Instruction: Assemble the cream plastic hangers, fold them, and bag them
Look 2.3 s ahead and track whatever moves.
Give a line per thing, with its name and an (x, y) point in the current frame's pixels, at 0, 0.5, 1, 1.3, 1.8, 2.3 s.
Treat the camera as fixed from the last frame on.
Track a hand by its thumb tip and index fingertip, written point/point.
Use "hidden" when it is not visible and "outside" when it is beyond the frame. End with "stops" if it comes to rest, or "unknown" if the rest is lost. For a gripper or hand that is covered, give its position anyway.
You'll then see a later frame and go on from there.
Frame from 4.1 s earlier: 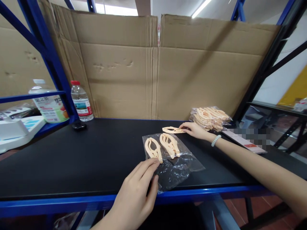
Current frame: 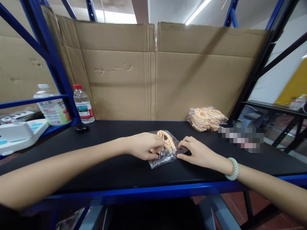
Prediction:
clear plastic bag with a few cream hangers: (162, 148) (162, 142) (163, 139) (163, 138) (168, 134) (183, 124)
left hand: (157, 157)/(160, 154) (166, 140)/(176, 134) (154, 136)/(161, 136) (152, 136)/(158, 135) (163, 145)/(169, 133) (186, 131)/(184, 124)
right hand: (178, 155)/(179, 150) (180, 129)/(172, 127) (149, 158)/(150, 146) (155, 156)/(156, 148) (170, 144)/(168, 135) (190, 128)/(189, 127)

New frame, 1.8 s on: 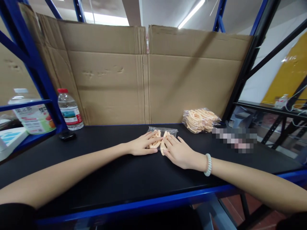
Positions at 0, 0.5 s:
clear plastic bag with a few cream hangers: (162, 139) (178, 128)
left hand: (158, 152)/(163, 138) (181, 134)/(179, 127)
right hand: (165, 150)/(163, 139) (185, 131)/(184, 130)

